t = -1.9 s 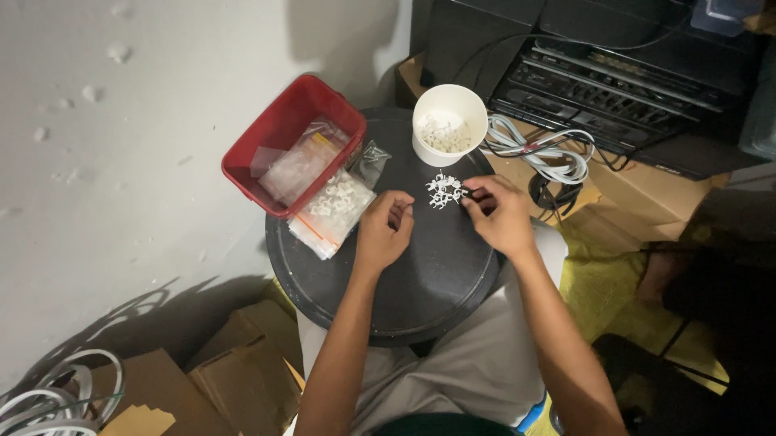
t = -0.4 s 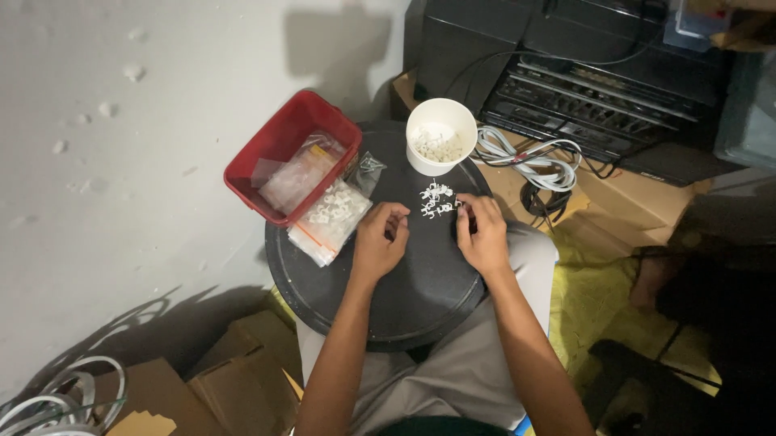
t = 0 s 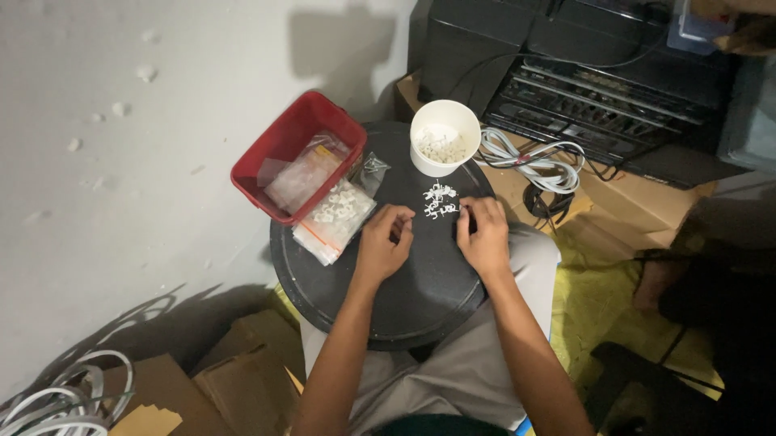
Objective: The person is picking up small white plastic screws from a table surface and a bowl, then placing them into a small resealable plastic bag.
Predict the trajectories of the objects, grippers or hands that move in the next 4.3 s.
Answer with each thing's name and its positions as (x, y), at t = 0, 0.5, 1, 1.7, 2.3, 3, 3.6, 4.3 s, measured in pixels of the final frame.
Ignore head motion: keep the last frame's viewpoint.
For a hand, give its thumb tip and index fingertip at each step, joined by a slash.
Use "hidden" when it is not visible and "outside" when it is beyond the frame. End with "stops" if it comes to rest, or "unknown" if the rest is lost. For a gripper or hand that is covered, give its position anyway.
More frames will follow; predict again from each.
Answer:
right hand: (466, 209)/(461, 204) (461, 228)/(459, 231) (451, 212)/(450, 202) (431, 239)/(434, 229) (439, 227)/(442, 228) (429, 221)/(428, 215) (429, 218)/(426, 211) (426, 212)/(430, 203)

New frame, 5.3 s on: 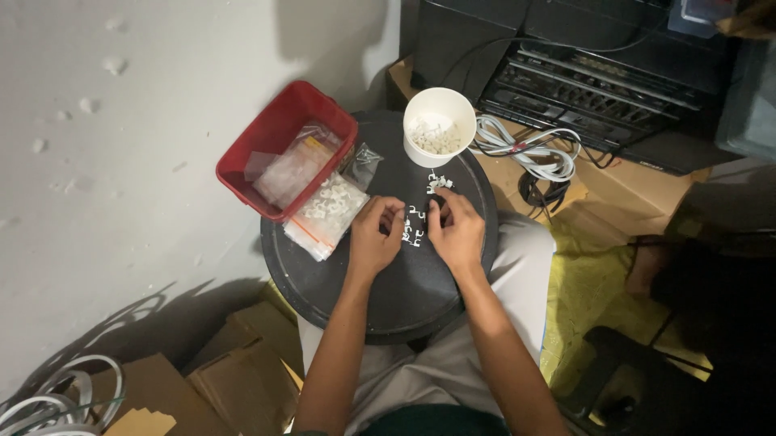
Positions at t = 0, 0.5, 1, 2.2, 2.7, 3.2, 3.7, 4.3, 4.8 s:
right hand: (435, 203)/(435, 191) (436, 204)/(437, 195) (435, 212)/(427, 208) (449, 199)/(453, 197) (448, 199)/(445, 193) (456, 195)/(453, 196) (442, 214)/(440, 218) (455, 196)/(455, 189) (431, 214)/(428, 202)

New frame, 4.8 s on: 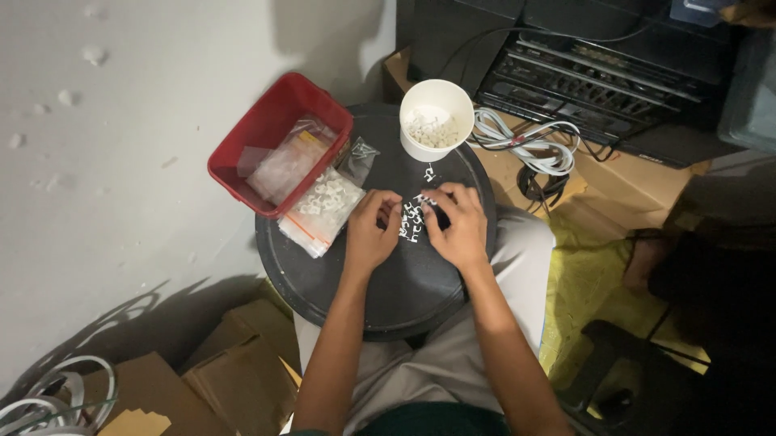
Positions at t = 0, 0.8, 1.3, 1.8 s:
left hand: (396, 206)/(398, 200) (394, 205)/(402, 190) (424, 245)/(404, 205) (424, 225)/(410, 195)
right hand: (427, 207)/(423, 196) (440, 200)/(419, 185) (448, 194)/(431, 181) (438, 201)/(424, 189)

